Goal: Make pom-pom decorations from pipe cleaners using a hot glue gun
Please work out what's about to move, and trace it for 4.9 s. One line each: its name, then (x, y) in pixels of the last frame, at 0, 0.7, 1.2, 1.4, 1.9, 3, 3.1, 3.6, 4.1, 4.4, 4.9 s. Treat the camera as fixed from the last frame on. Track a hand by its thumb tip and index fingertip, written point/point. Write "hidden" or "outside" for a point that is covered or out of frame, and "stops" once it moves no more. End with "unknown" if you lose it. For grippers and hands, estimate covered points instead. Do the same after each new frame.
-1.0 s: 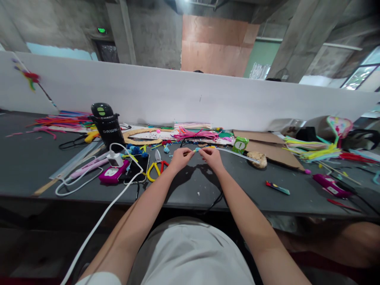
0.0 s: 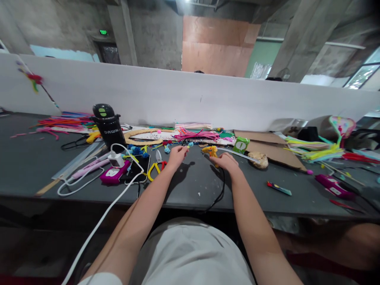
yellow hot glue gun: (211, 150) (211, 146) (207, 148) (207, 148) (207, 148) (207, 148) (207, 148) (208, 148) (209, 152) (209, 152) (197, 155)
light blue pom-pom decoration on a stem: (191, 145) (191, 146) (190, 146) (190, 145) (189, 146) (189, 146) (189, 145) (189, 144) (183, 140) (181, 138) (179, 137)
left hand: (188, 147)/(188, 152) (188, 148)/(187, 153) (188, 148)/(187, 153) (188, 148)/(187, 152) (188, 148)/(188, 152) (187, 148)/(187, 152) (187, 148)/(187, 152) (186, 146)/(186, 150) (182, 141)/(181, 145) (180, 141)/(179, 144) (177, 140)/(177, 143)
right hand: (210, 157)/(218, 163) (206, 152)/(206, 153) (202, 155)/(202, 158) (202, 155)/(203, 159) (202, 155)/(203, 159) (202, 155)/(203, 158) (203, 154)/(203, 157) (204, 153)/(206, 158) (204, 159)/(210, 159) (212, 154)/(221, 161) (189, 170)/(186, 165)

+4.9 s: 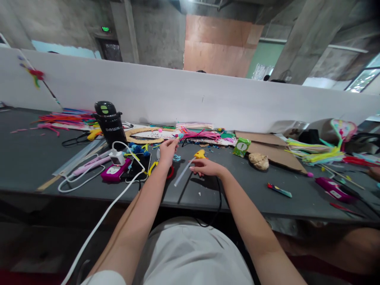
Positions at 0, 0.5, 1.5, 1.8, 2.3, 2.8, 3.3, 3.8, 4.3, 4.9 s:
yellow hot glue gun: (201, 155) (224, 163) stops
light blue pom-pom decoration on a stem: (180, 137) (180, 136) (181, 136) (186, 141) (193, 143) (196, 144) stops
small light blue pipe cleaner piece: hidden hidden (181, 158) (187, 157) (191, 150) (194, 148) hidden hidden hidden hidden
left hand: (179, 140)/(179, 143) (178, 139)/(178, 142) (179, 140)/(179, 142) (184, 143)/(183, 147) (192, 145)/(191, 149) (194, 146)/(194, 151) stops
right hand: (191, 170)/(187, 165) (196, 158)/(198, 160) (181, 158)/(182, 156) (186, 157)/(188, 157) (193, 149)/(193, 150) (194, 149)/(196, 150) (197, 148)/(199, 150) (201, 146)/(200, 147) stops

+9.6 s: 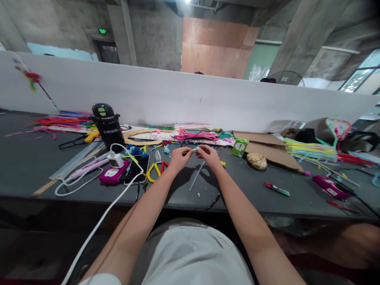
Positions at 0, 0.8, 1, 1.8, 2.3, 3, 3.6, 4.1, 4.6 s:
yellow hot glue gun: (223, 163) (223, 163) (223, 163) (215, 143) (206, 150) stops
light blue pom-pom decoration on a stem: (195, 149) (195, 146) (193, 146) (187, 143) stops
left hand: (193, 151)/(194, 153) (191, 149)/(191, 152) (190, 149)/(190, 151) (185, 146)/(184, 149) stops
right hand: (198, 149)/(197, 147) (209, 143)/(208, 148) (215, 149)/(217, 155) (209, 149)/(211, 149) (196, 152)/(201, 160) (198, 155)/(200, 159) stops

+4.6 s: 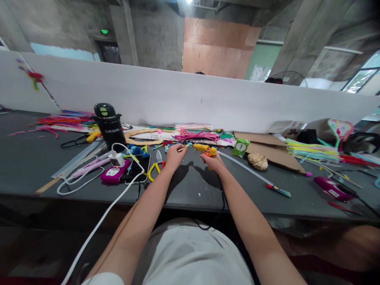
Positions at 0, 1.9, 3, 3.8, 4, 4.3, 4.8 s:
yellow hot glue gun: (207, 150) (213, 152) stops
light blue pom-pom decoration on a stem: (190, 144) (182, 137) (183, 139) (193, 145) stops
small light blue pipe cleaner piece: hidden (179, 160) (179, 160) (191, 151) (192, 151) (192, 149) hidden
left hand: (187, 147)/(187, 149) (180, 140)/(179, 142) (181, 142)/(180, 145) (190, 147)/(189, 151) stops
right hand: (200, 155)/(203, 159) (211, 162)/(221, 167) (184, 159)/(183, 160) (191, 152)/(197, 149) (191, 152)/(198, 149) (192, 150)/(198, 148) (192, 149)/(193, 153)

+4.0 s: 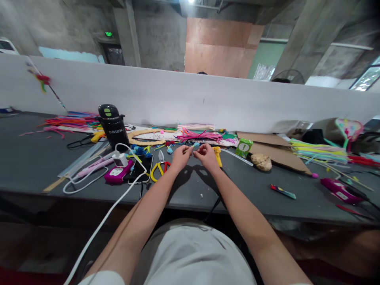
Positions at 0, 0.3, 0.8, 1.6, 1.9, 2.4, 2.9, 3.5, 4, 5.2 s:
right hand: (193, 152)/(200, 149) (194, 150)/(200, 149) (194, 149)/(195, 154) (200, 146)/(200, 149) stops

